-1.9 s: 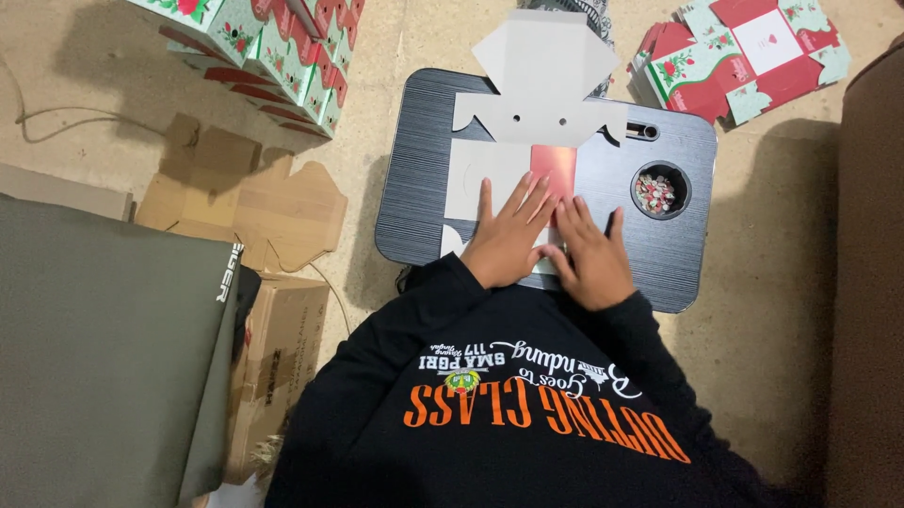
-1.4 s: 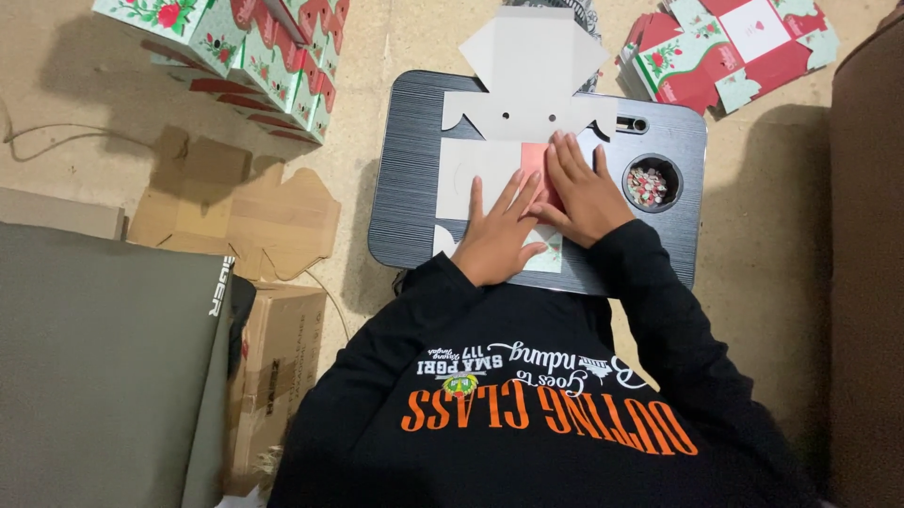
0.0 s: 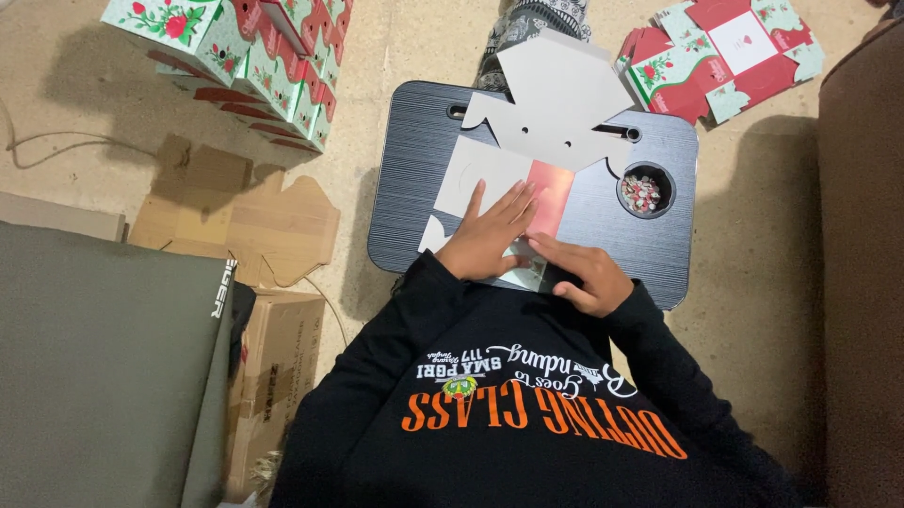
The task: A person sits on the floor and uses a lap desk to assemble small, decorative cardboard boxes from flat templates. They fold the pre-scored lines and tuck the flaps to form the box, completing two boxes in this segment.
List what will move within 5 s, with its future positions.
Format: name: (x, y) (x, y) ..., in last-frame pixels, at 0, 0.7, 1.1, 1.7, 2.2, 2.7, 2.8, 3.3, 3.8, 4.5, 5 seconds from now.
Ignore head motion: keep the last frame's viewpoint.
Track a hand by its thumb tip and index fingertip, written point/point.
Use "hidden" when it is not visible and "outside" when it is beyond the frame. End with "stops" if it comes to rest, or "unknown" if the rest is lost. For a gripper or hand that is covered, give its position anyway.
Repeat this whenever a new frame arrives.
red and green cardboard box template with white inside: (525, 157) (538, 162) (535, 160) (536, 162) (534, 162) (526, 168) (527, 168) (521, 171) (529, 186) stops
left hand: (523, 265)/(537, 207) (529, 272)/(542, 210) (531, 269)/(539, 207) (525, 269)/(543, 205) (552, 245)/(572, 203) (534, 228)/(538, 192) (535, 228)/(540, 194) (518, 224)/(542, 202) (520, 240)/(550, 228) (538, 263)/(557, 222) (538, 265)/(556, 228)
right hand: (551, 294)/(530, 245) (558, 239)/(549, 199) (535, 255)/(539, 213) (537, 244)/(552, 180) (503, 270)/(526, 209) (509, 276)/(526, 218) (517, 261)/(540, 203) (561, 321)/(568, 269) (566, 302)/(580, 248) (552, 283)/(566, 221) (558, 280)/(575, 218)

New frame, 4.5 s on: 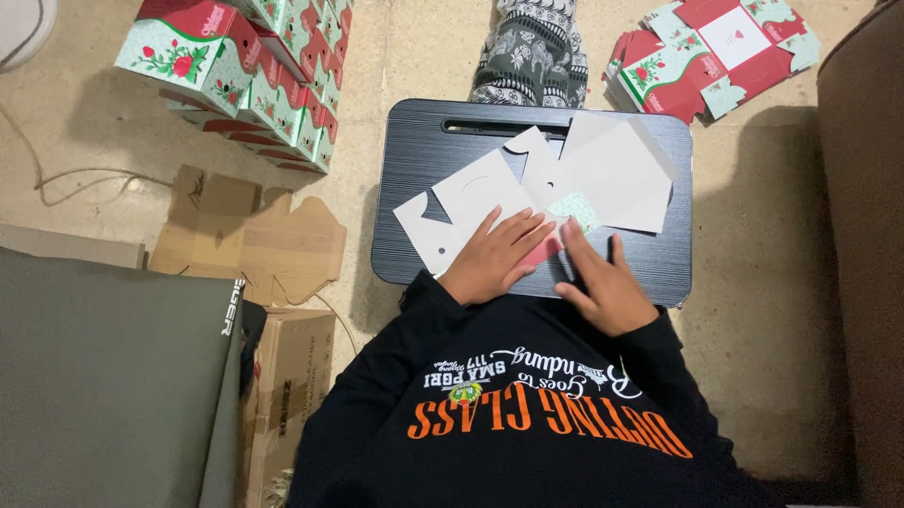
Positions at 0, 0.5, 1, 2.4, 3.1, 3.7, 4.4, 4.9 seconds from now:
red and green cardboard box template with white inside: (525, 198) (527, 198) (530, 192) (494, 203) stops
left hand: (537, 269)/(553, 227) (537, 270)/(553, 233) (554, 318)/(577, 286) (542, 280)/(549, 251) (543, 281)/(549, 253) (544, 279)/(556, 245) (537, 284)/(551, 247) (545, 282)/(557, 241)
right hand: (551, 287)/(561, 226) (557, 284)/(571, 221) (551, 268)/(567, 212) (552, 277)/(545, 242) (539, 280)/(568, 216) (554, 262)/(595, 198) (538, 273)/(572, 209) (556, 267)/(580, 211)

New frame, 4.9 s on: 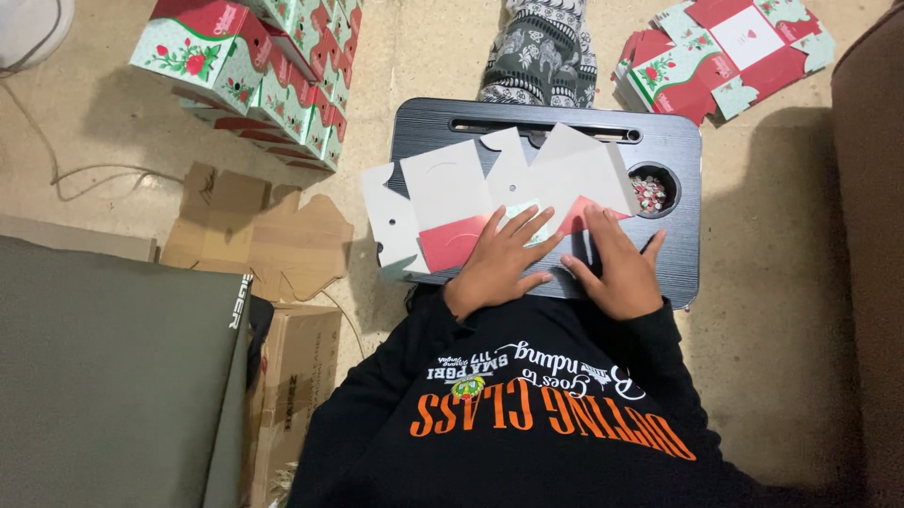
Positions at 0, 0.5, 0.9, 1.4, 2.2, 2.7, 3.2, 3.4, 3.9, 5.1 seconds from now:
red and green cardboard box template with white inside: (494, 198) (492, 177) (497, 168) (493, 163) (492, 165) (490, 164) (489, 164) (489, 163) (490, 155) (534, 138)
left hand: (551, 277)/(563, 236) (550, 270)/(551, 244) (547, 255)/(536, 247) (551, 253)/(553, 234) (566, 271)/(556, 232) (564, 270)/(555, 232) (563, 270)/(554, 234) (561, 270)/(554, 234) (549, 265)/(529, 234) (533, 247)/(539, 226)
right hand: (562, 262)/(586, 207) (554, 299)/(555, 258) (604, 259)/(609, 256) (581, 270)/(588, 256) (571, 263)/(577, 259) (587, 244)/(595, 243) (608, 215)/(616, 216) (609, 210)/(616, 206) (580, 237)/(587, 235) (559, 252)/(561, 238)

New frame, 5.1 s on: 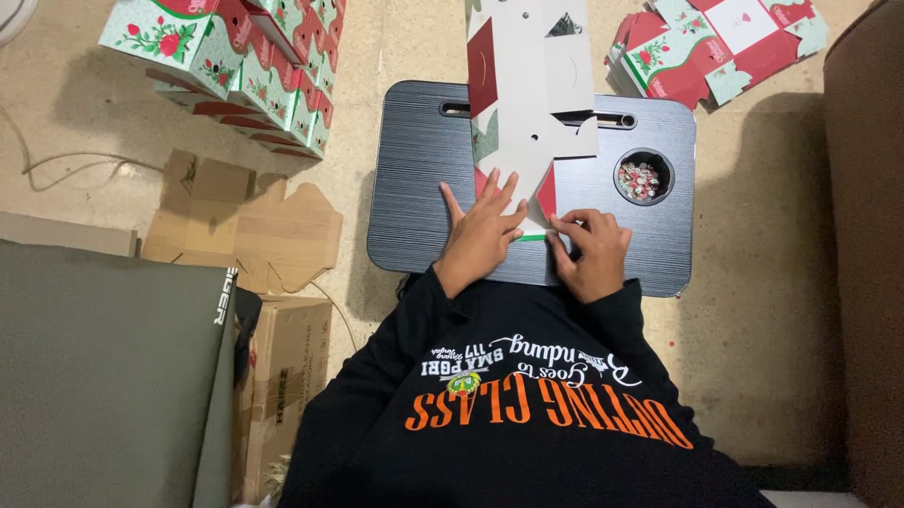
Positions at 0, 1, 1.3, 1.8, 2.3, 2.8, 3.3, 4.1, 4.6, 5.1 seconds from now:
red and green cardboard box template with white inside: (523, 120) (557, 142) (556, 140) (556, 140) (561, 148) (563, 159) (568, 167) (577, 181) stops
left hand: (522, 233)/(529, 211) (531, 240)/(533, 228) (533, 240)/(534, 229) (533, 238)/(534, 228) (531, 236)/(525, 235) (528, 228)/(529, 195) (529, 237)/(531, 199) (527, 251)/(538, 213) (526, 253)/(533, 215) (554, 290)/(558, 226)
right hand: (548, 238)/(550, 223) (533, 274)/(536, 271) (545, 250)/(552, 250) (562, 201)/(565, 204) (526, 276)/(530, 272) (556, 281)/(557, 279) (588, 264)/(584, 249) (580, 253)/(597, 238) (550, 250)/(565, 201) (556, 255)/(563, 192)

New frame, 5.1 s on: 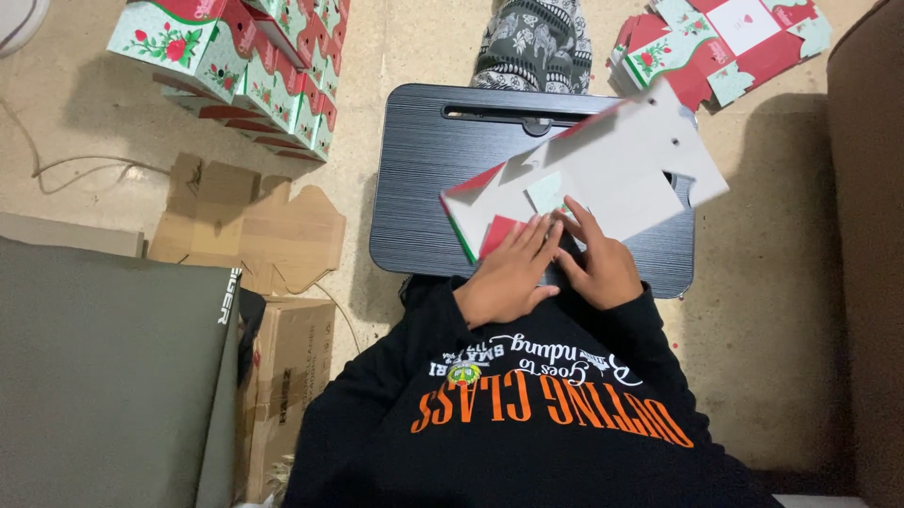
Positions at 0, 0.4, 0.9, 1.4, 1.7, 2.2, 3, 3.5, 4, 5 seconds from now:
red and green cardboard box template with white inside: (576, 182) (575, 181) (576, 180) (536, 193) stops
left hand: (558, 291)/(562, 228) (556, 289)/(553, 224) (555, 288)/(556, 227) (548, 278)/(545, 222) (551, 278)/(541, 214) (550, 277)/(544, 212) (550, 262)/(542, 199) (539, 269)/(545, 222) (545, 267)/(546, 223) (549, 244)/(539, 194)
right hand: (560, 256)/(568, 194) (573, 251)/(581, 197) (589, 239)/(597, 188) (565, 274)/(567, 216) (605, 266)/(597, 227) (610, 257)/(627, 220) (599, 239)/(625, 195) (547, 264)/(548, 221) (567, 253)/(555, 224) (522, 288)/(522, 273)

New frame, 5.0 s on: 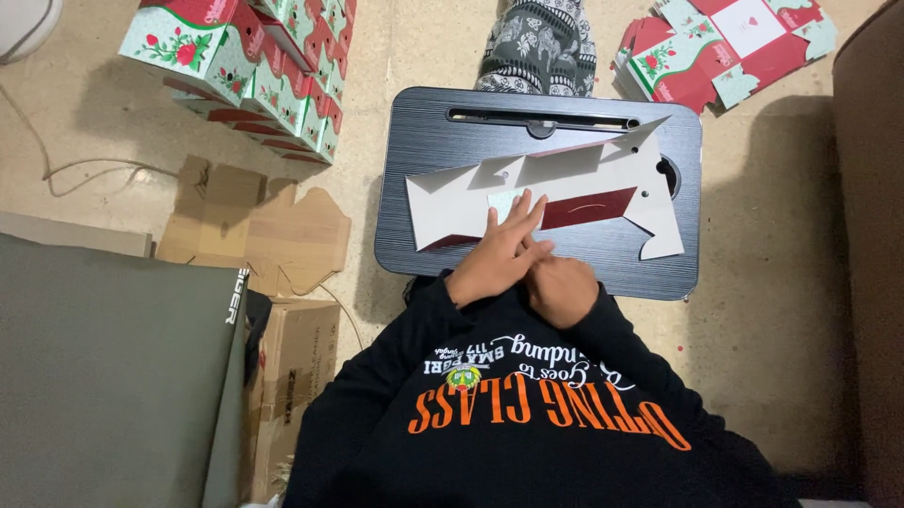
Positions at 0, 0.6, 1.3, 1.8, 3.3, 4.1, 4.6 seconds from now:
red and green cardboard box template with white inside: (540, 192) (533, 189) (492, 186) (490, 187) (493, 185) (500, 173) (508, 182)
left hand: (555, 244)/(545, 194) (560, 259)/(536, 191) (557, 259)/(554, 209) (554, 261)/(556, 212) (566, 278)/(570, 223) (509, 221)/(487, 177) (524, 218)/(523, 196)
right hand: (527, 289)/(527, 274) (611, 240)/(608, 206) (553, 271)/(539, 236) (608, 287)/(597, 250) (614, 248)/(622, 201) (622, 221)/(624, 215) (608, 216)/(611, 213)

